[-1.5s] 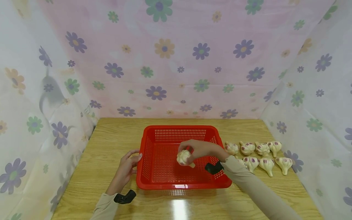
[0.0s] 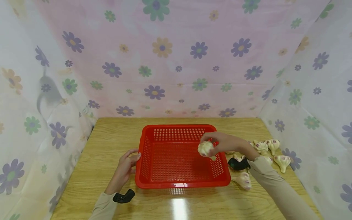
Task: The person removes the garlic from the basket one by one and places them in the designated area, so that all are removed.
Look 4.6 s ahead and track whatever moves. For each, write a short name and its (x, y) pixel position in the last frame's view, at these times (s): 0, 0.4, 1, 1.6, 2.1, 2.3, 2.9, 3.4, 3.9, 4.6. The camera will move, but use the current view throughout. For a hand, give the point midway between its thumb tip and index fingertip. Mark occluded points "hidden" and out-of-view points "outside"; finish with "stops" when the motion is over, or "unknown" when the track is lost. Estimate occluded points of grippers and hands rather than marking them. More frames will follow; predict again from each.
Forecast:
white garlic bulb: (206, 149) (211, 150) (220, 151) (226, 153) (235, 152) (239, 154) (253, 165) (259, 173) (258, 176) (257, 177)
right hand: (209, 151) (213, 151) (222, 152) (229, 153) (239, 152) (243, 152) (256, 165) (263, 174) (262, 177) (261, 180)

